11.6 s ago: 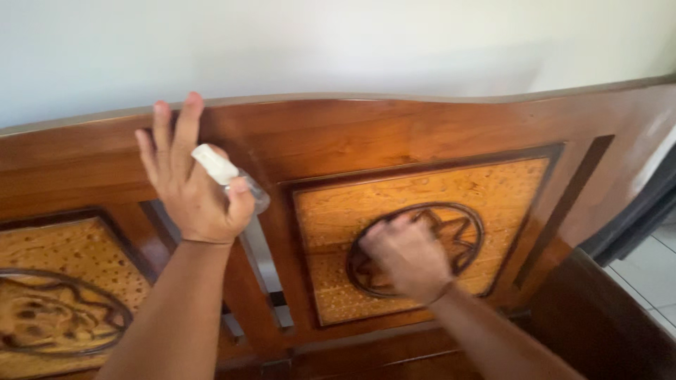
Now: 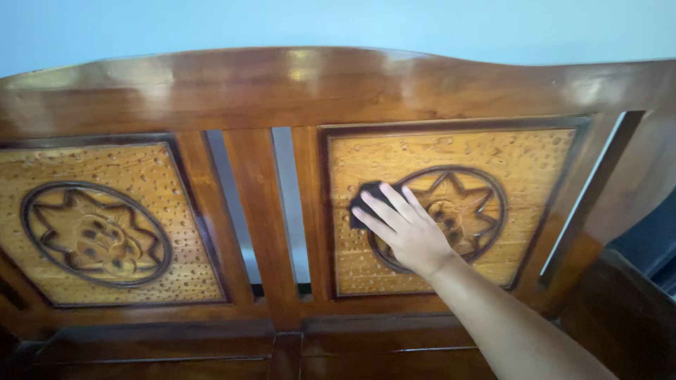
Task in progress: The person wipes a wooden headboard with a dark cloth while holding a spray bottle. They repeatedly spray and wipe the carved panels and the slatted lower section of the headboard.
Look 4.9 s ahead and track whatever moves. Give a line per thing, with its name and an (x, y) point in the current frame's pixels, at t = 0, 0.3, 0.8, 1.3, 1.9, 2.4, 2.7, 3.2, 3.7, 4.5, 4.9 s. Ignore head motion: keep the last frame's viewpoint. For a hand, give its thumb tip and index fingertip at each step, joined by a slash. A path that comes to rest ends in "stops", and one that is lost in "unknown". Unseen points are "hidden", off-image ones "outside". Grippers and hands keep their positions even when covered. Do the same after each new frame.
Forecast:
small clear spray bottle with white top: hidden hidden (347, 257) (338, 279) (330, 271) (343, 276) (347, 276) (347, 282) (348, 278) (282, 146) (286, 176)
black cloth: (372, 206) (414, 254) (387, 276) (374, 335) (376, 315) (384, 310) (387, 306) (387, 310) (386, 311) (382, 203) (506, 112)
right hand: (392, 226)/(359, 206) (433, 245)/(422, 223) (421, 259)/(387, 240) (401, 312)/(377, 296) (404, 298)/(375, 275) (411, 295)/(381, 275) (416, 292)/(386, 273) (414, 295)/(384, 276) (413, 296)/(384, 277) (380, 223)/(366, 198) (486, 126)/(512, 87)

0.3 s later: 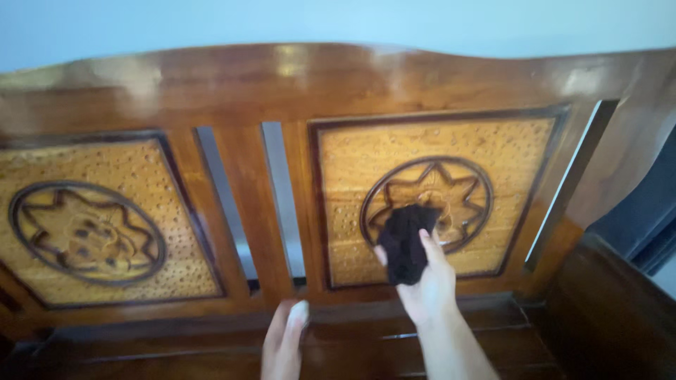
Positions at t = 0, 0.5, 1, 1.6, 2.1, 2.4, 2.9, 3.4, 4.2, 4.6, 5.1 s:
small clear spray bottle with white top: hidden (341, 247) (333, 269) (325, 262) (338, 266) (341, 266) (342, 271) (342, 268) (273, 139) (279, 169) (283, 169)
black cloth: (407, 243) (380, 264) (369, 322) (370, 302) (378, 298) (381, 294) (381, 297) (380, 298) (374, 194) (493, 101) (409, 220)
right hand: (425, 233)/(414, 212) (413, 247)/(379, 229) (395, 299)/(370, 284) (397, 285)/(368, 264) (404, 282)/(374, 264) (408, 279)/(379, 261) (407, 282)/(378, 265) (406, 284)/(377, 266) (372, 213)/(359, 189) (473, 114)/(498, 76) (414, 234)/(391, 220)

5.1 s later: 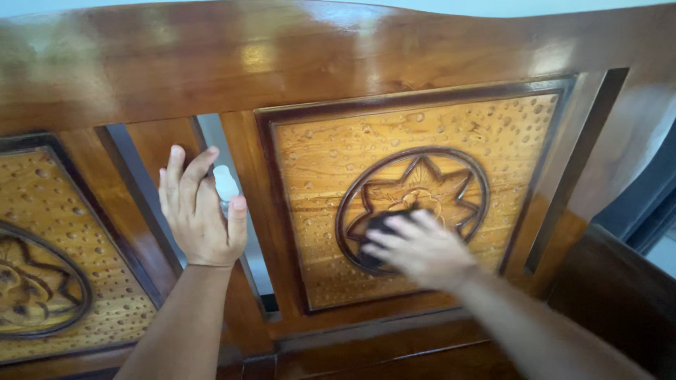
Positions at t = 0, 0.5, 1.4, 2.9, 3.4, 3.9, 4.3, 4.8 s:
black cloth: (389, 234) (380, 83) (398, 97) (388, 245) (372, 126) (375, 261) (437, 130) (344, 256)
right hand: (396, 249)/(368, 236) (380, 106)/(392, 61) (375, 123)/(382, 75) (395, 264)/(369, 245) (357, 151)/(363, 107) (380, 278)/(344, 266) (419, 146)/(425, 107) (353, 273)/(316, 258)

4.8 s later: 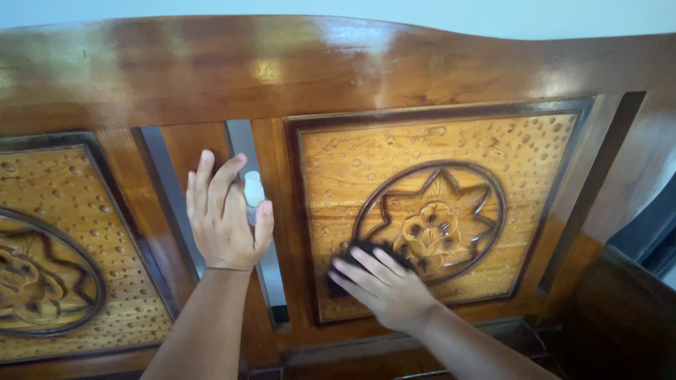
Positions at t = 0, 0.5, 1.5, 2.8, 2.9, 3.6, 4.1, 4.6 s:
small clear spray bottle with white top: (255, 196) (258, 194) (257, 195) (257, 198) (256, 199) (256, 197) (252, 195) (255, 216)
black cloth: (362, 266) (472, 123) (442, 75) (356, 236) (379, 246) (364, 122) (381, 267) (413, 273)
left hand: (265, 198)/(246, 184) (268, 196)/(251, 184) (267, 197)/(250, 188) (268, 199)/(249, 188) (266, 200)/(248, 189) (266, 200)/(248, 189) (264, 198)/(244, 180) (271, 224)/(252, 196)
right hand: (371, 284)/(334, 267) (449, 140)/(466, 98) (420, 94)/(443, 40) (359, 261)/(333, 237) (388, 263)/(356, 243) (358, 146)/(345, 104) (383, 284)/(351, 268) (393, 310)/(407, 267)

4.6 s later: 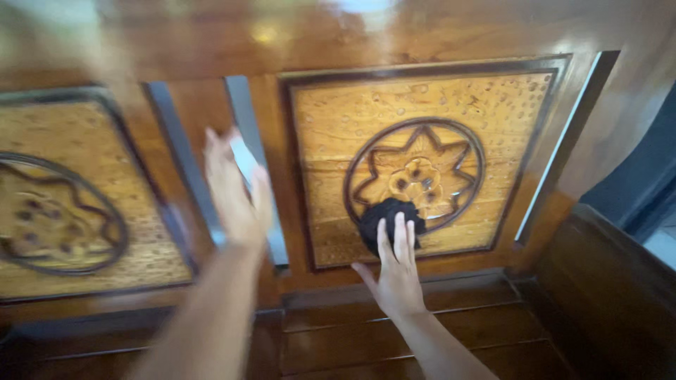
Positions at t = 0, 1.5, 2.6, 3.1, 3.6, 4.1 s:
small clear spray bottle with white top: (246, 165) outside hidden outside outside outside
black cloth: (390, 225) outside outside stops
left hand: (260, 172)/(243, 147) outside outside outside outside outside
right hand: (371, 257)/(385, 220) outside outside stops

